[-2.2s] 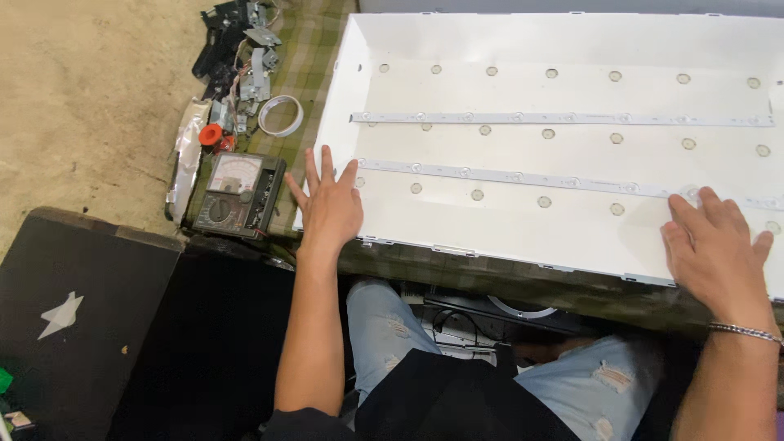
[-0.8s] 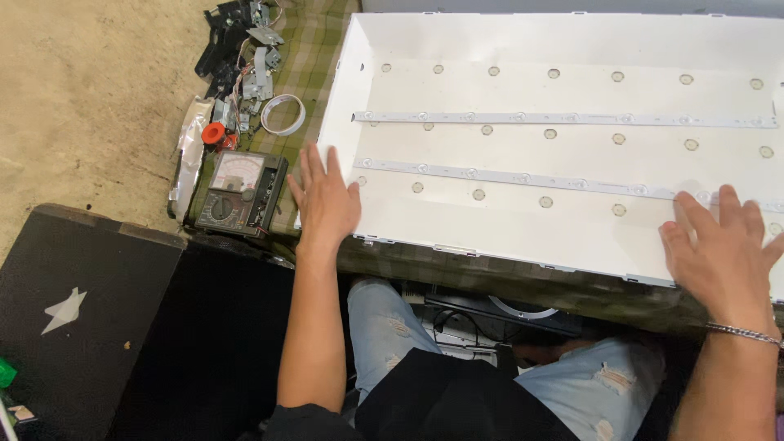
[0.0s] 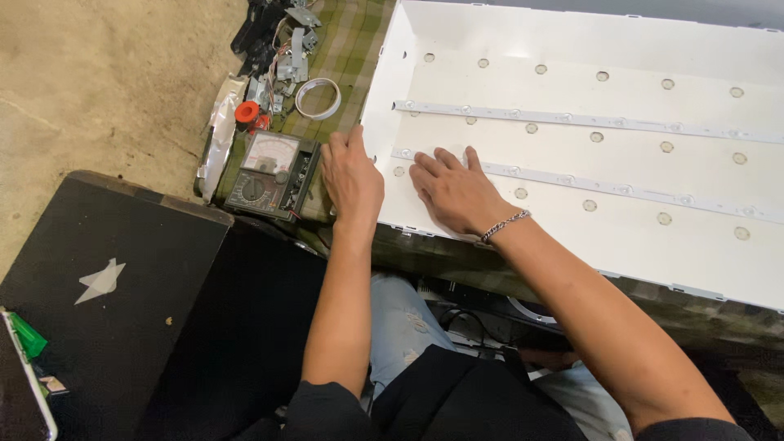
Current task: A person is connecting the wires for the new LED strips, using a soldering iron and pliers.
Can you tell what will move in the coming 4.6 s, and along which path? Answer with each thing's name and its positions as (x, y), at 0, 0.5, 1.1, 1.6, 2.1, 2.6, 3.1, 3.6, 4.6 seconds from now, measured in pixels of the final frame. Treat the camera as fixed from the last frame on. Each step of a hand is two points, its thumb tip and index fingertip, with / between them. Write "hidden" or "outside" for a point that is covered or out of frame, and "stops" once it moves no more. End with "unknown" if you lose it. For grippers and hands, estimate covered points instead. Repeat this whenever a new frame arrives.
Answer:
left hand: (365, 158)/(357, 131) (355, 155)/(358, 128) (378, 179)/(404, 151) (375, 162)/(356, 135) (373, 164)/(361, 140) (454, 168)/(431, 129) (545, 214)/(527, 170) (549, 214)/(529, 170) (539, 211)/(526, 163)
right hand: (422, 194)/(412, 172) (424, 196)/(413, 174) (561, 194)/(561, 157) (513, 198)/(502, 169) (412, 172)/(401, 164) (526, 188)/(529, 154) (751, 240)/(779, 226) (751, 241)/(770, 224) (775, 245)/(759, 220)

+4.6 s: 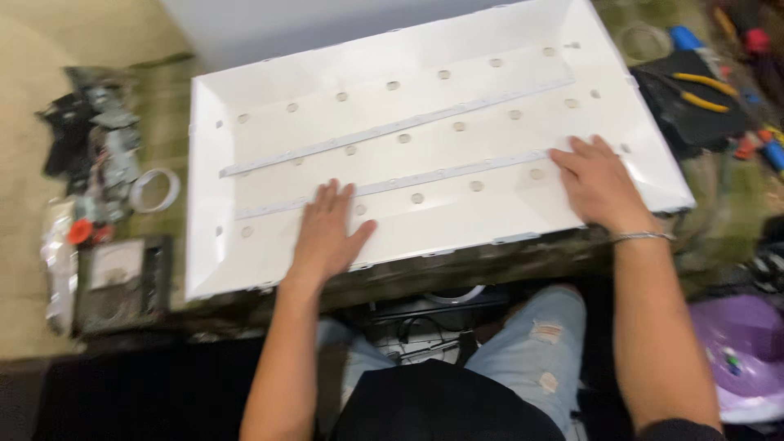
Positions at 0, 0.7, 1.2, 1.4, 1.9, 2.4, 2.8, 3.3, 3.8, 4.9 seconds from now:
white LED strip: (419, 179) (418, 183) (408, 182) (409, 182) (410, 180) (413, 180) (425, 179) (422, 181) (443, 173) (413, 186)
left hand: (371, 221)/(348, 184) (277, 240)/(240, 218) (283, 239)/(244, 218) (282, 240)/(242, 220) (282, 236)/(242, 214) (366, 226)/(344, 189) (352, 228)/(322, 186) (259, 246)/(237, 216) (247, 275)/(268, 248) (319, 232)/(298, 207)
right hand: (567, 169)/(552, 153) (485, 193)/(476, 172) (473, 194)/(474, 171) (469, 194)/(472, 171) (537, 178)/(529, 158) (542, 186)/(535, 164) (543, 185)/(541, 163) (548, 185)/(542, 165) (546, 183)/(541, 163) (432, 212)/(429, 179)

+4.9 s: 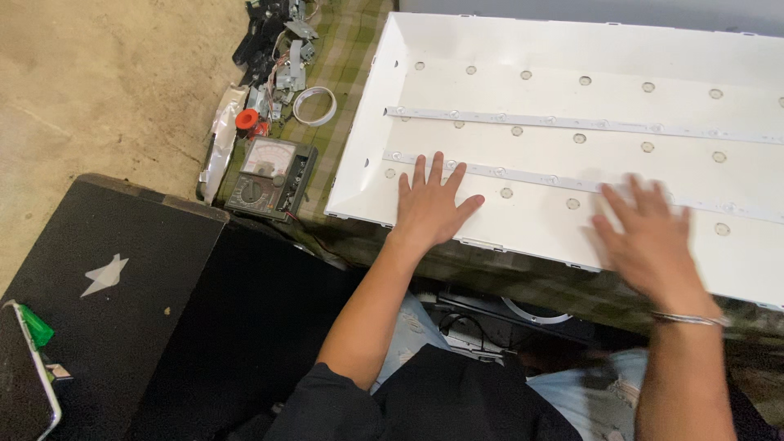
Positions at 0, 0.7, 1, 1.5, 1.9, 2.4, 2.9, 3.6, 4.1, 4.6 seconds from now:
left hand: (481, 195)/(461, 163) (481, 198)/(463, 162) (481, 199)/(464, 162) (484, 196)/(462, 162) (484, 198)/(464, 156) (479, 199)/(458, 160) (474, 201)/(448, 156) (477, 203)/(449, 157) (453, 183)/(410, 155) (455, 185)/(412, 155)
right hand: (594, 222)/(602, 188) (572, 218)/(576, 203) (570, 220)/(576, 200) (690, 221)/(707, 206) (683, 233)/(704, 208) (687, 235)/(705, 216) (745, 243)/(746, 232) (716, 239)/(740, 216) (712, 242)/(727, 219) (704, 241)/(718, 221)

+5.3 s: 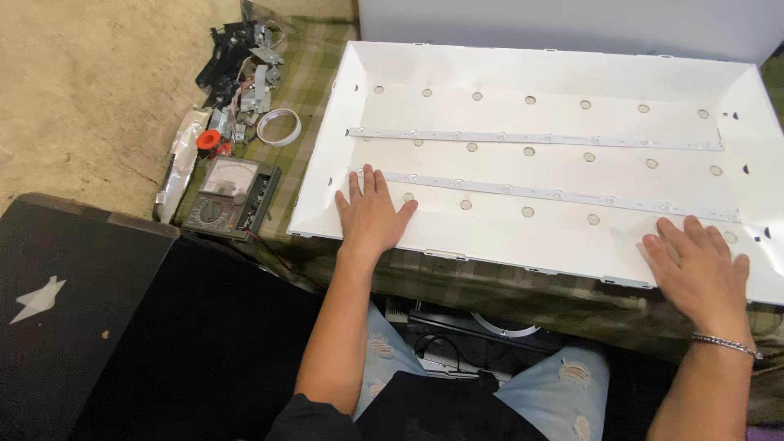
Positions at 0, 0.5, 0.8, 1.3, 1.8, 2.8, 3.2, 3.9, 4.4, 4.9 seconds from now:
white LED strip: (541, 194) (542, 193) (541, 193) (545, 192) (541, 191) (529, 192) (515, 196) (519, 195) (513, 185) (557, 183)
left hand: (414, 199)/(374, 171) (416, 198)/(377, 170) (416, 199)/(377, 170) (416, 198)/(378, 170) (417, 198)/(379, 170) (723, 220)/(711, 212) (715, 213)/(704, 209) (709, 215)/(712, 212) (702, 204)/(699, 202) outside/(783, 201)
right hand: (649, 239)/(659, 224) (649, 238)/(657, 225) (648, 239)/(658, 224) (649, 238)/(657, 223) (695, 235)/(701, 218) outside outside outside outside outside

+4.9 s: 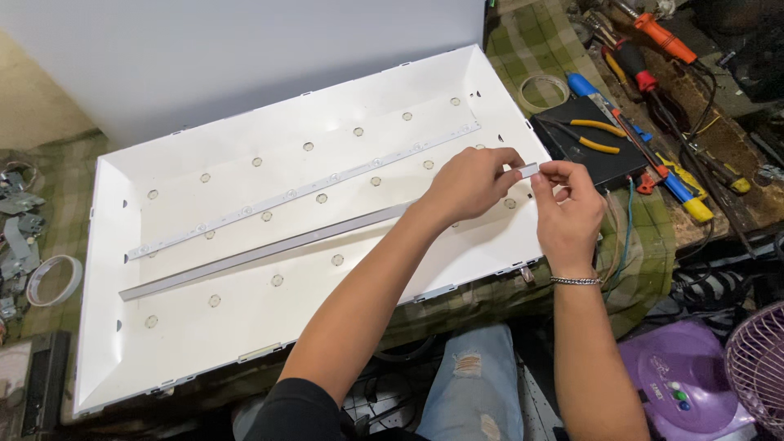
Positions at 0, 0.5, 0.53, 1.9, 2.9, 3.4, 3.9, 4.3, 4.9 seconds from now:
white LED strip: (341, 228) (338, 228) (338, 227) (339, 227) (341, 229) (340, 230) (339, 231) (333, 229) (321, 223)
left hand: (514, 172)/(516, 169) (515, 178)/(519, 173) (515, 179)/(519, 174) (516, 185)/(521, 177) (515, 183)/(521, 175) (516, 183)/(521, 175) (516, 182)/(521, 174) (510, 178)/(515, 170) (503, 161)/(507, 155)
right hand: (538, 175)/(543, 169) (530, 179)/(533, 173) (530, 179)/(533, 173) (531, 183)/(535, 179) (532, 183)/(541, 182) (534, 179)/(537, 179) (532, 178)/(535, 174) (525, 174)/(525, 173) (517, 156)/(519, 151)

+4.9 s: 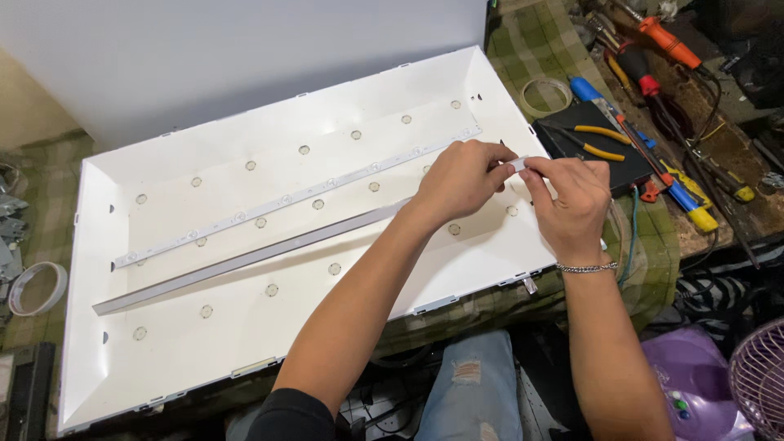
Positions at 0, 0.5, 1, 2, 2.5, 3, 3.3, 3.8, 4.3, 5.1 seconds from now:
left hand: (508, 172)/(512, 165) (506, 170)/(511, 160) (504, 168)/(507, 160) (496, 172)/(499, 163) (491, 175)/(495, 167) (490, 173)/(497, 164) (492, 171)/(498, 161) (497, 195)/(503, 180) (499, 194)/(504, 176) (485, 202)/(504, 183)
right hand: (522, 167)/(525, 162) (518, 166)/(519, 160) (518, 165)/(518, 165) (513, 168)/(519, 161) (512, 166)/(514, 168) (510, 177)/(515, 183) (505, 191)/(509, 190) (494, 218)/(500, 219) (542, 198)/(542, 191) (549, 187)/(556, 173)

